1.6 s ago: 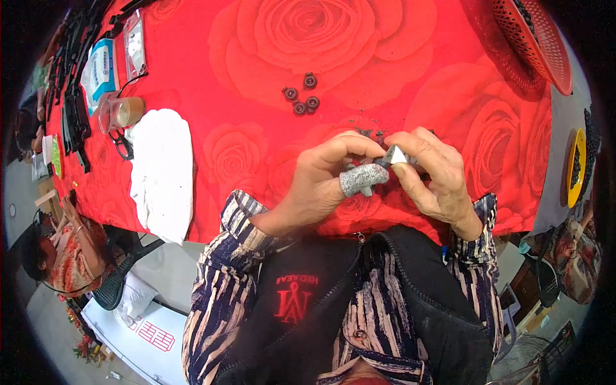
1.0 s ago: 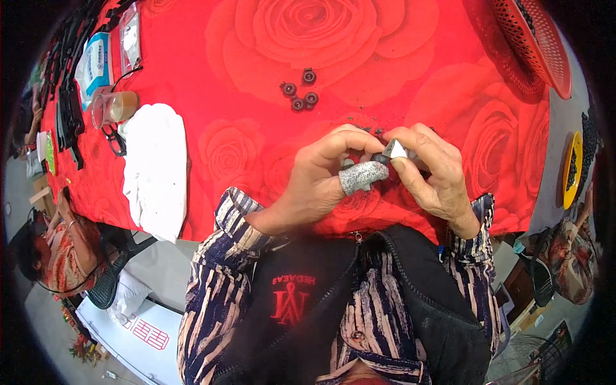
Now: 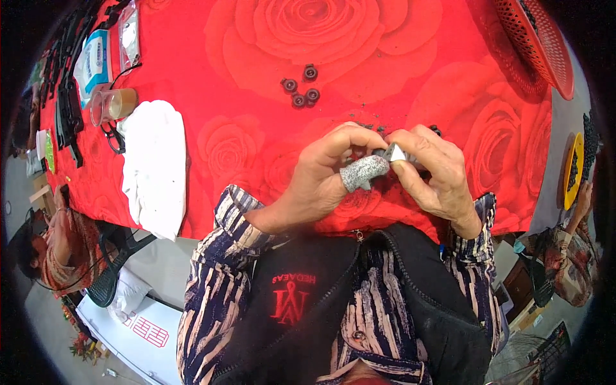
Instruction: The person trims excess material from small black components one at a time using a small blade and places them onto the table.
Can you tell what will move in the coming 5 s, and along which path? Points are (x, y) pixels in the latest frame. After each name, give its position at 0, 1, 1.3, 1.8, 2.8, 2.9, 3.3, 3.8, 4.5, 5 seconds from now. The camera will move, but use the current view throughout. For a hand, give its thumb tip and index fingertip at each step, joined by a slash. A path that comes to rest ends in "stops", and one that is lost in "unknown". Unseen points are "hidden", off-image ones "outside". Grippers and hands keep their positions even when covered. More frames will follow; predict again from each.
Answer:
small metal blade: (397, 154) (405, 184) (412, 164) (399, 151) (397, 149) (398, 151) (393, 146) (394, 147) (401, 153) (399, 181)
left hand: (380, 173)/(384, 149) (376, 165)/(387, 153) (375, 168)/(384, 150) (378, 169)/(385, 153) (377, 167)/(383, 149) (375, 171)/(384, 152) (376, 165)/(379, 146) stops
right hand: (399, 162)/(393, 141) (400, 176)/(391, 150) (411, 171)/(400, 142) (400, 160)/(396, 132) (400, 156)/(395, 132) (398, 158)/(394, 135) (395, 155)/(393, 136) (396, 155)/(393, 134) (396, 162)/(395, 138) (389, 173)/(388, 146)

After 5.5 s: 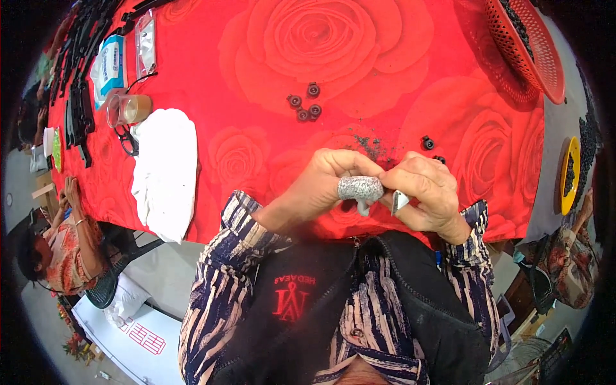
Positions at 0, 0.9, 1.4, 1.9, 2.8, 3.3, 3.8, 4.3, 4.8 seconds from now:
small metal blade: (399, 200) (393, 165) (391, 167) (391, 165) (391, 162) (390, 161) (391, 183) (391, 196) (388, 198)
small round black component: (381, 182) (379, 173) (378, 172) (377, 169) (376, 167) (375, 165) (377, 170) (375, 170) (369, 158)
left hand: (372, 186)/(383, 179) (375, 189)/(377, 168) (377, 190)/(378, 168) (377, 187)/(379, 165) (377, 185)/(377, 165) (375, 181)/(374, 160) (371, 172)/(380, 167) (365, 173)/(377, 168) (355, 155)/(367, 150)
right hand: (382, 195)/(384, 180) (394, 173)/(389, 146) (394, 174)/(389, 151) (395, 172)/(389, 147) (394, 170)/(388, 146) (393, 169)/(385, 146) (385, 184)/(379, 158) (373, 188)/(380, 164) (376, 186)/(379, 164)

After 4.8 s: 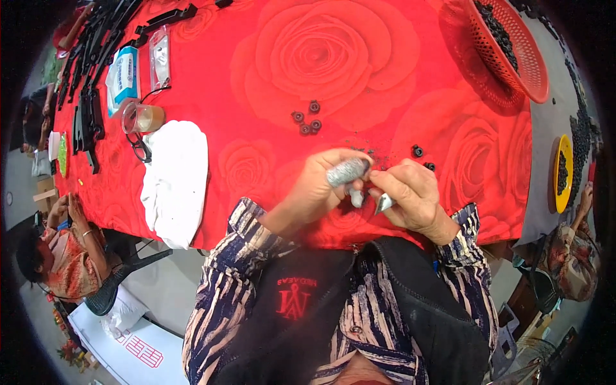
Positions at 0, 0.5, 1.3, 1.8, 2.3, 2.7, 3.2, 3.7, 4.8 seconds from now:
small metal blade: (384, 202) (392, 203) (383, 208) (425, 150) (396, 161) (386, 198) (382, 199) (394, 197) (406, 174)
small round black component: (365, 166) (365, 167) (372, 179) (309, 115) stops
small round black component: (417, 151) (417, 151) (417, 151) (413, 147) (388, 157) (370, 181) (370, 184) (372, 193) (366, 178)
left hand: (353, 164)/(364, 160) (360, 176)/(363, 159) (366, 185)/(370, 172) (317, 129)/(308, 116) (336, 148)/(328, 130) (352, 157)/(361, 171) (364, 181)/(370, 185) (365, 190)/(369, 191) (364, 191)/(370, 171)
right hand: (373, 193)/(374, 170) (380, 191)/(382, 166) (377, 202)/(374, 167) (416, 150)/(422, 133) (393, 160)/(395, 144) (373, 189)/(372, 169) (371, 193)/(362, 165) (370, 201)/(367, 181) (384, 187)/(386, 160)

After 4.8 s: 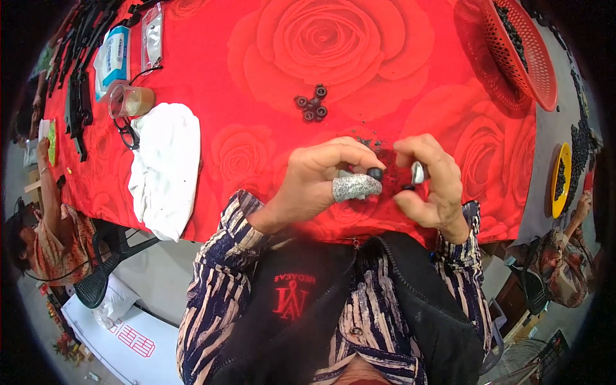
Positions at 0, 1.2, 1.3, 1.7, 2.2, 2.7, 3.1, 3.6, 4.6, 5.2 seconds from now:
small metal blade: (418, 173) (393, 163) (393, 164) (393, 166) (391, 166) (388, 168) (389, 190) (387, 194) (443, 170) (376, 202)
small round black component: (374, 174) (377, 172) (377, 171) (377, 171) (377, 170) (376, 169) (377, 175) (376, 177) hidden (286, 81)
small round black component: (441, 165) (441, 165) (441, 165) (441, 165) (441, 165) (441, 165) (441, 165) (441, 165) (435, 161) (409, 174)
left hand: (372, 187)/(379, 167) (375, 189)/(379, 163) (375, 189)/(379, 163) (375, 190)/(379, 166) (377, 188)/(379, 168) (376, 184)/(378, 165) (372, 180)/(378, 166) (368, 176)/(375, 174) (291, 91)/(282, 76) (361, 183)/(368, 178)
right hand: (393, 184)/(398, 157) (392, 172)/(391, 149) (391, 172)/(390, 149) (392, 174)/(389, 152) (391, 174)/(389, 154) (388, 175)/(386, 157) (385, 188)/(382, 161) (378, 193)/(379, 167) (433, 169)/(438, 155) (378, 187)/(365, 167)

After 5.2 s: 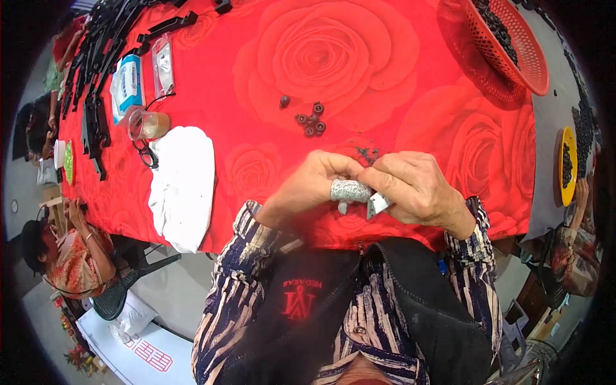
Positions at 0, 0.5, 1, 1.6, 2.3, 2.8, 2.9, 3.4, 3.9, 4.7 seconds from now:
small metal blade: (377, 204) (399, 190) (406, 185) (402, 208) (410, 187) (392, 164) (391, 166) (387, 169) stops
small round black component: (407, 175) (374, 191) (375, 180) (372, 179) (368, 177) (368, 175) (368, 175) (369, 175) (370, 174) (371, 170)
left hand: (362, 187)/(369, 183) (369, 190)/(371, 190) (369, 180)/(375, 176) (368, 185)/(375, 177) (366, 190)/(373, 175) (370, 196)/(375, 171) stops
right hand: (379, 190)/(363, 172) (375, 200)/(368, 184) (379, 192)/(375, 171) (376, 190)/(377, 174) (383, 195)/(382, 163) (392, 172)/(386, 152) (392, 173)/(386, 153) (388, 176)/(382, 158) stops

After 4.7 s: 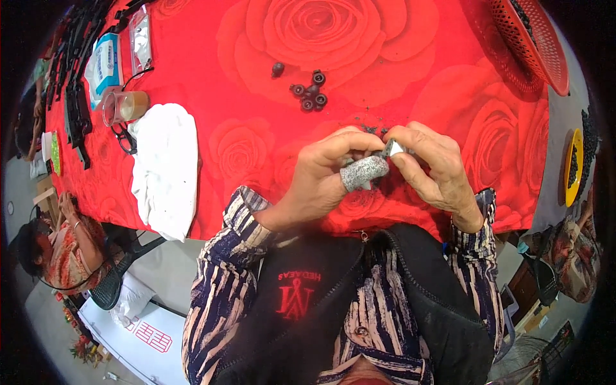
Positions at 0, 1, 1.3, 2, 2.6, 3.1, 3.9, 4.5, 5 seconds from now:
small metal blade: (395, 148) (395, 148) (403, 169) (403, 181) (440, 164) (432, 168) (377, 175) (398, 170) (404, 178)
small round black component: (379, 155) (376, 150) (382, 155) (386, 163) (271, 77) (287, 76) stops
small round black component: hidden hidden (418, 180) (418, 180) (418, 180) (413, 158) (368, 137) (375, 158) (378, 177)
left hand: (379, 172)/(384, 152) (373, 163)/(379, 142) (374, 163)/(383, 145) (372, 167)/(380, 163) (276, 84)/(270, 68) (330, 121)/(328, 105) (361, 139)/(369, 128) (364, 152)/(380, 151) (368, 174)/(377, 177)
right hand: (398, 158)/(391, 142) (395, 159)/(391, 141) (396, 166)/(390, 137) (391, 177)/(393, 155) (431, 165)/(435, 148) (409, 164)/(420, 150) (371, 159)/(380, 142) (377, 168)/(373, 144) (384, 187)/(377, 168)

